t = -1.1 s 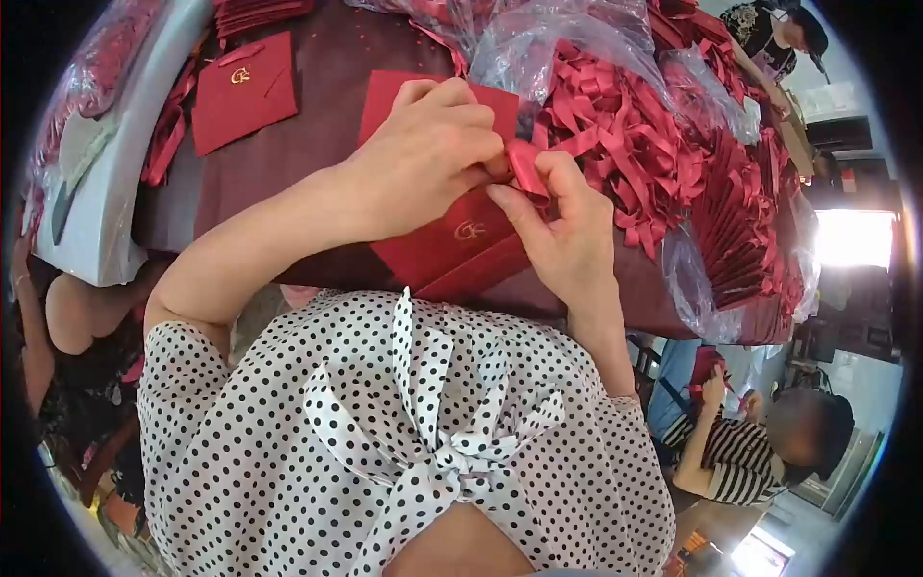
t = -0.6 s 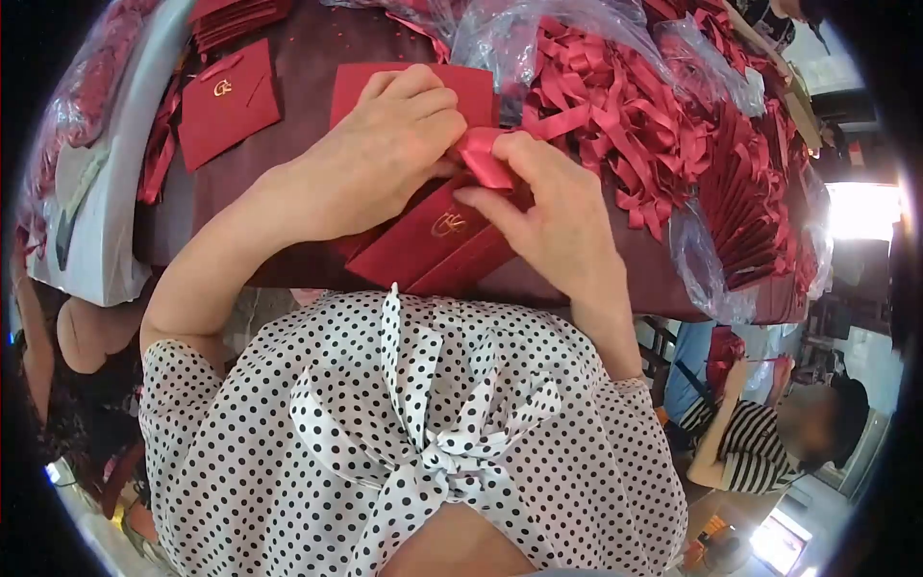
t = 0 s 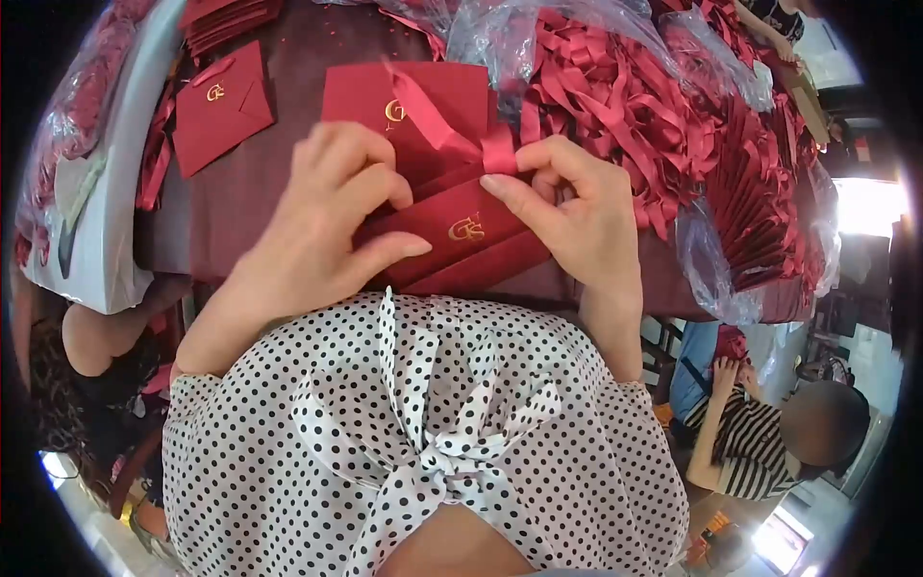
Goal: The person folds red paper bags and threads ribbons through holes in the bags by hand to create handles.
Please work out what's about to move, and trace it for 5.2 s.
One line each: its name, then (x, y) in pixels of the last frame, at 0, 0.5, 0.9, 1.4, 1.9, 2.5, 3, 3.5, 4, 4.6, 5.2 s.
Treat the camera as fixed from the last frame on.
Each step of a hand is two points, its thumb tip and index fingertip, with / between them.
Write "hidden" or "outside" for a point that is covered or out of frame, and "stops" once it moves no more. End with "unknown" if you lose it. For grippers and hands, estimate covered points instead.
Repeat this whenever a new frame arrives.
red paper bag with gold logo: (459, 238) (471, 216) (466, 203) (424, 197) (413, 204) (405, 222) (412, 237) (402, 242) (404, 249) (444, 242) (431, 239)
red satin ribbon: (493, 150) (601, 164) (526, 169) (471, 120) (457, 121) (455, 123) (463, 140) (467, 150) (464, 161) (478, 179) (358, 172)
left hand: (388, 192)/(381, 151) (411, 207)/(372, 200) (416, 157)/(392, 160) (387, 140)/(379, 163) (381, 128)/(383, 156) (400, 148)/(382, 158) (406, 159)/(391, 158) (401, 178)/(375, 172) (397, 178)/(386, 171) (413, 239)/(408, 229) (412, 211)/(424, 184)
right hand: (493, 184)/(515, 167) (687, 189)/(668, 155) (667, 194)/(620, 148) (447, 169)/(433, 137) (432, 181)/(434, 167) (418, 184)/(419, 169) (424, 196)/(426, 183) (417, 205)/(426, 199) (416, 199)/(416, 171) (466, 263)/(453, 243) (486, 362)/(561, 302)

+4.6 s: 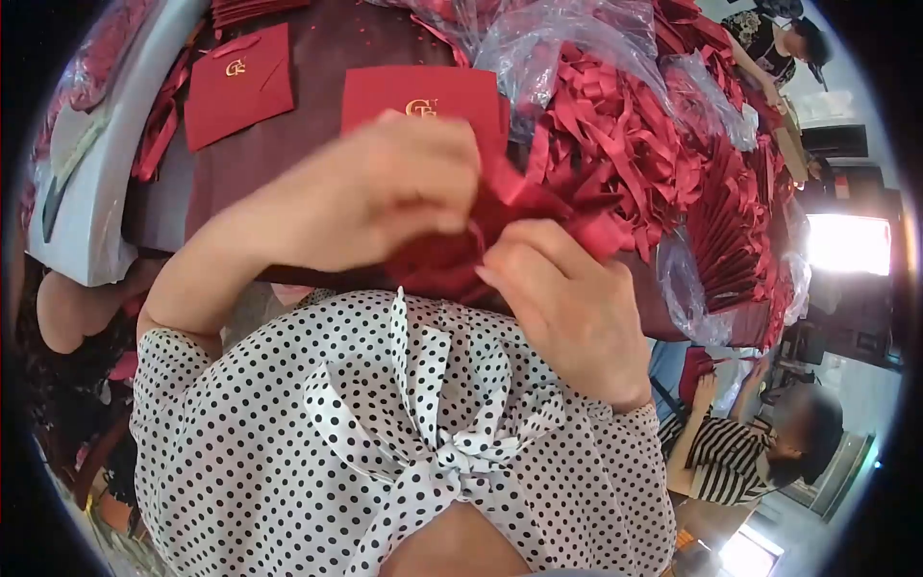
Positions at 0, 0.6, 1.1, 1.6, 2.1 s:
red paper bag with gold logo: (483, 242) (514, 232) (638, 250) (541, 212) (490, 196)
red satin ribbon: (522, 190) (476, 160) (656, 117) hidden hidden
left hand: (451, 236)/(450, 226) (486, 207)/(491, 186) (637, 175)/(624, 143) (522, 140)/(502, 131) (477, 147)/(484, 126)
right hand: (499, 264)/(494, 244) (543, 345)/(622, 291) (694, 210)/(683, 187) (644, 235)/(648, 228) (628, 168)/(627, 157)

